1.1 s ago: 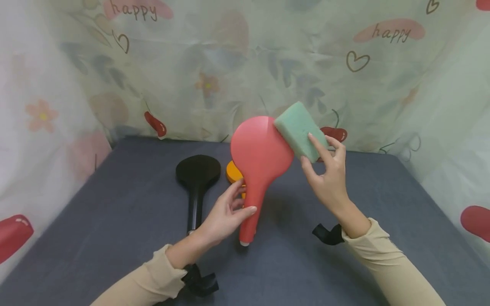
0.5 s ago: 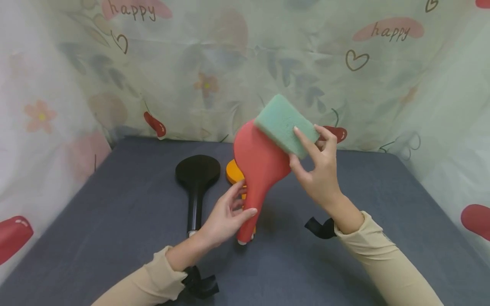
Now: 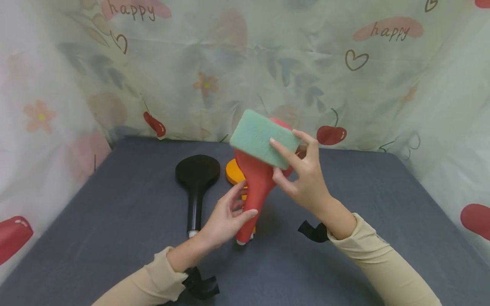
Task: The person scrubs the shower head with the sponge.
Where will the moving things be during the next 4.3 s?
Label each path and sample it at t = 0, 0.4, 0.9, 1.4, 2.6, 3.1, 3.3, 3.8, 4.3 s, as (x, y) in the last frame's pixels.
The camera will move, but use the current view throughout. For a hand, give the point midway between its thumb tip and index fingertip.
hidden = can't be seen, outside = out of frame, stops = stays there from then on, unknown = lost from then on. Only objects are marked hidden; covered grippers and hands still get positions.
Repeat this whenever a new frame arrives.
coral pink shower head: (260, 173) (262, 171) (262, 149) (257, 168) (257, 168) (258, 169) (258, 168) (255, 164) (259, 162)
green sponge: (264, 139) (284, 124) (244, 172) (288, 138) (285, 147) (293, 137) (294, 136) (289, 142) (301, 135)
right hand: (275, 154) (290, 141) (258, 182) (293, 155) (290, 166) (297, 157) (297, 156) (293, 160) (305, 152)

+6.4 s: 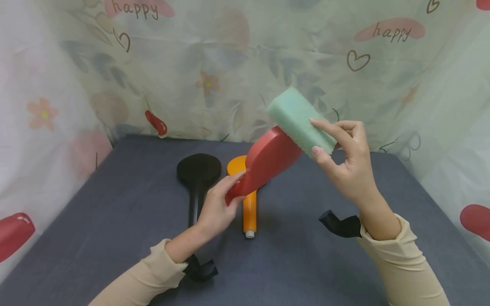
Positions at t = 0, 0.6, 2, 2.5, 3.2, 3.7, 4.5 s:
coral pink shower head: (267, 162) (264, 162) (252, 175) (244, 183) (268, 141) (252, 166) (251, 158)
green sponge: (302, 122) (291, 121) (259, 140) (250, 149) (246, 161) (274, 148) (286, 152)
right hand: (313, 135) (298, 138) (266, 162) (257, 171) (254, 179) (280, 167) (293, 170)

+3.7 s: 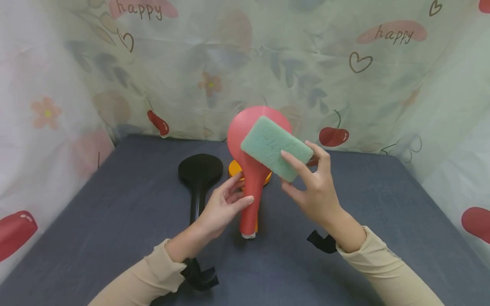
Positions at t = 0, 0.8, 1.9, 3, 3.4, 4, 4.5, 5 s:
coral pink shower head: (253, 167) (253, 159) (249, 189) (263, 181) (264, 180) (267, 179) (264, 196) (267, 179)
green sponge: (276, 149) (288, 153) (264, 165) (275, 153) (277, 150) (287, 143) (258, 165) (292, 141)
left hand: (250, 183) (253, 181) (258, 198) (262, 202) stops
right hand: (282, 168) (294, 171) (272, 180) (281, 168) (281, 166) (290, 159) (268, 177) (295, 157)

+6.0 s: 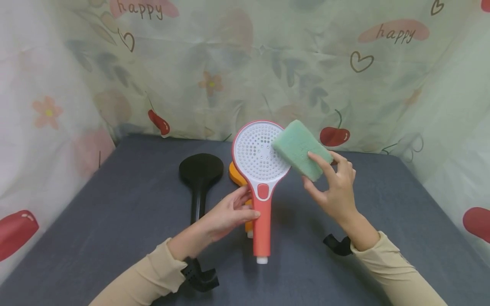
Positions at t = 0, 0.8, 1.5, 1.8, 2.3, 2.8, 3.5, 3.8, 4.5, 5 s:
coral pink shower head: (262, 171) (257, 151) (252, 159) (248, 162) (249, 164) (244, 164) (239, 162) (241, 163) stops
green sponge: (302, 150) (277, 181) (275, 188) (273, 208) (273, 193) (269, 206) (269, 223) (272, 188) (268, 217) (272, 192)
left hand: (259, 195) (256, 189) (250, 178) (246, 175) (246, 177) (242, 176) (238, 174) (239, 175) (244, 177) (246, 181)
right hand: (304, 166) (288, 194) (287, 200) (286, 212) (285, 202) (283, 212) (285, 223) (284, 201) (283, 221) (285, 202)

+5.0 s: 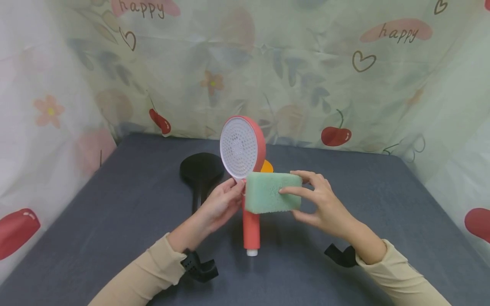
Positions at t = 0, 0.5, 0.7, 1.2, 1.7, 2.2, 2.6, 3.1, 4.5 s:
coral pink shower head: (246, 164) (244, 164) (244, 164) (245, 166) (235, 167) (250, 170) (249, 164) (246, 167) (241, 164)
green sponge: (273, 192) (272, 217) (273, 201) (271, 210) (267, 223) (269, 215) (273, 190) (269, 208) (268, 233)
left hand: (247, 180) (246, 178) (247, 179) (246, 176) (247, 176) (245, 175) (245, 175) (237, 171) (232, 169)
right hand: (286, 202) (287, 220) (287, 209) (285, 214) (283, 225) (283, 219) (285, 202) (282, 213) (283, 230)

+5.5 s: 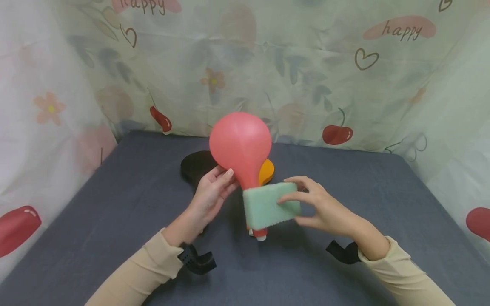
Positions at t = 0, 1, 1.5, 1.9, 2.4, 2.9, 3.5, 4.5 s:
coral pink shower head: (244, 158) (237, 155) (231, 152) (225, 150) (219, 149) (216, 150) (212, 150) (227, 155)
green sponge: (272, 205) (270, 185) (271, 196) (272, 193) (273, 194) (267, 198) (278, 188) (308, 168)
left hand: (235, 167) (229, 160) (224, 158) (218, 155) (215, 153) (212, 154) (208, 154) (223, 158)
right hand: (285, 209) (277, 198) (277, 206) (278, 201) (280, 203) (276, 213) (284, 205) (309, 180)

